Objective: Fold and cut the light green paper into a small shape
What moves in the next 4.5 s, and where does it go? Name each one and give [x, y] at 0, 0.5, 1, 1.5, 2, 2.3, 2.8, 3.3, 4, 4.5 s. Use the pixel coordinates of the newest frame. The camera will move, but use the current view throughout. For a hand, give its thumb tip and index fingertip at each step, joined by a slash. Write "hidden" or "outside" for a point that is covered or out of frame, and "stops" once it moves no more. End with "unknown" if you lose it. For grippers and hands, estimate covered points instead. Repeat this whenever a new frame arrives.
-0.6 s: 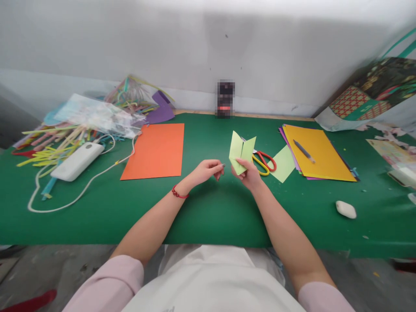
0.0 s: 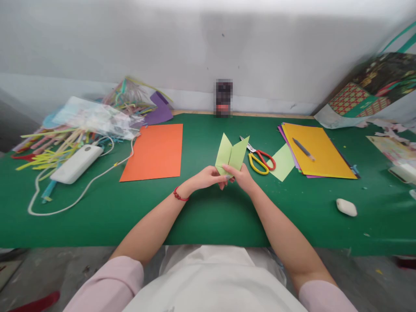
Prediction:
folded light green paper: [230, 157] [229, 157] [226, 161] [223, 175] [224, 176] [224, 177] [226, 177] [228, 178] [221, 173] [219, 174]
left hand: [231, 178]/[224, 188] [230, 180]/[225, 189] [222, 169]/[225, 169] [222, 160]/[217, 166] [221, 161]/[221, 165] [223, 164]/[221, 165] [227, 166]/[222, 171] [225, 167]/[217, 173] [220, 158]/[219, 163] [221, 160]/[217, 164]
right hand: [222, 166]/[223, 172] [225, 160]/[225, 173] [222, 170]/[221, 167] [224, 169]/[220, 163] [225, 161]/[227, 165] [225, 162]/[227, 165] [226, 157]/[228, 165] [226, 158]/[229, 164] [230, 158]/[225, 156] [228, 172]/[222, 162]

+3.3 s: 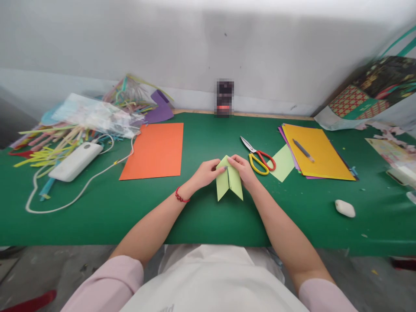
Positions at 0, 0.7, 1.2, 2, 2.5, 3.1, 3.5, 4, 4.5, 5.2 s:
folded light green paper: [228, 178] [221, 172] [219, 173] [223, 158] [215, 151] [212, 154] [214, 168] [215, 175] [220, 171] [226, 169]
left hand: [226, 167]/[217, 173] [221, 158]/[219, 162] [221, 160]/[217, 164] [231, 181]/[232, 174] [226, 163]/[226, 161] [224, 161]/[222, 161] [212, 152]/[218, 152] [221, 164]/[223, 163] [222, 161]/[223, 156] [227, 163]/[223, 161]
right hand: [226, 158]/[229, 164] [230, 158]/[225, 156] [229, 172]/[223, 162] [229, 157]/[240, 167] [225, 160]/[225, 155] [223, 161]/[227, 161] [227, 165]/[225, 165] [225, 170]/[224, 167] [226, 170]/[225, 163] [231, 157]/[230, 155]

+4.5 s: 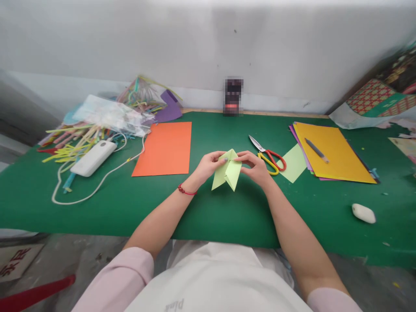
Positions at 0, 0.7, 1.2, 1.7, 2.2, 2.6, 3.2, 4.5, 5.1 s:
folded light green paper: [228, 170] [234, 167] [237, 166] [235, 167] [233, 168] [231, 164] [226, 148] [231, 148] [234, 155]
left hand: [230, 159]/[231, 154] [236, 162]/[231, 160] [237, 165]/[233, 163] [236, 161]/[232, 160] [233, 160]/[230, 159] [227, 158]/[229, 158] [230, 157]/[231, 160] [227, 163]/[233, 161] [224, 164]/[236, 156]
right hand: [235, 169]/[234, 162] [240, 156]/[238, 154] [240, 154]/[239, 160] [237, 156]/[238, 163] [235, 158]/[235, 163] [232, 161]/[236, 163] [232, 160]/[234, 162] [237, 157]/[235, 164] [235, 157]/[237, 166]

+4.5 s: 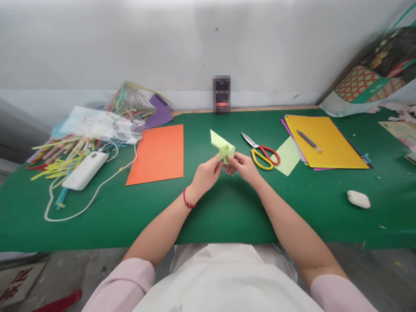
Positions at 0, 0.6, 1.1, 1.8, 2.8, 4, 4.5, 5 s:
folded light green paper: [223, 148] [227, 154] [229, 163] [229, 164] [221, 158] stops
left hand: [221, 163]/[227, 160] [218, 165]/[229, 155] [219, 174]/[231, 155] [225, 172]/[234, 153] [214, 153]/[227, 154] [226, 162]/[226, 178] [226, 162]/[228, 176] [217, 151]/[225, 163]
right hand: [229, 156]/[229, 163] [227, 156]/[231, 165] [227, 158]/[230, 166] [229, 158]/[235, 167] [237, 149]/[235, 153] [230, 155]/[235, 160] [230, 155]/[235, 160] [237, 153]/[228, 163]

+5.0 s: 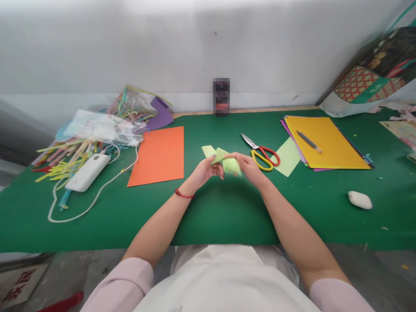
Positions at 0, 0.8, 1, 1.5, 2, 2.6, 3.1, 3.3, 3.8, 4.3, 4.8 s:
folded light green paper: [223, 159] [224, 155] [220, 152] [222, 150] [220, 154] [220, 154] [218, 154] [219, 154] [218, 156] [217, 158] [213, 156]
left hand: [217, 152]/[224, 164] [224, 163]/[222, 155] [222, 159]/[217, 156] [222, 156]/[220, 156] [227, 163]/[222, 173] [222, 155]/[217, 175] [218, 152]/[215, 169] [217, 153]/[218, 165] [218, 154]/[217, 164] [216, 156]/[221, 154] [215, 151]/[215, 150]
right hand: [236, 154]/[228, 165] [227, 158]/[227, 159] [225, 159]/[226, 159] [226, 157]/[230, 156] [224, 159]/[227, 165] [222, 162]/[226, 175] [220, 166]/[226, 175] [219, 167]/[226, 175] [218, 169]/[228, 177] [219, 167]/[228, 174] [221, 162]/[228, 171]

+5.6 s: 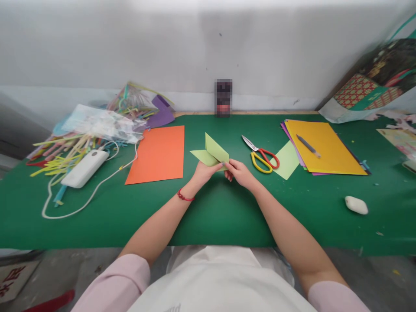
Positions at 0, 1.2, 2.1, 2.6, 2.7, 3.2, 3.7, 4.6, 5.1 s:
folded light green paper: [213, 153] [213, 153] [211, 153] [213, 152] [216, 149] [216, 157] [217, 159] [220, 166] [226, 167]
left hand: [226, 163]/[221, 157] [225, 165]/[223, 161] [224, 160]/[223, 156] [216, 151]/[219, 150] [209, 148]/[210, 144] [212, 150]/[210, 146] [217, 156]/[217, 154] [222, 164]/[224, 153] [220, 167]/[229, 158]
right hand: [222, 162]/[227, 171] [223, 164]/[225, 170] [220, 165]/[224, 173] [224, 161]/[223, 171] [226, 159]/[226, 169] [226, 166]/[229, 175] [227, 157]/[227, 164] stops

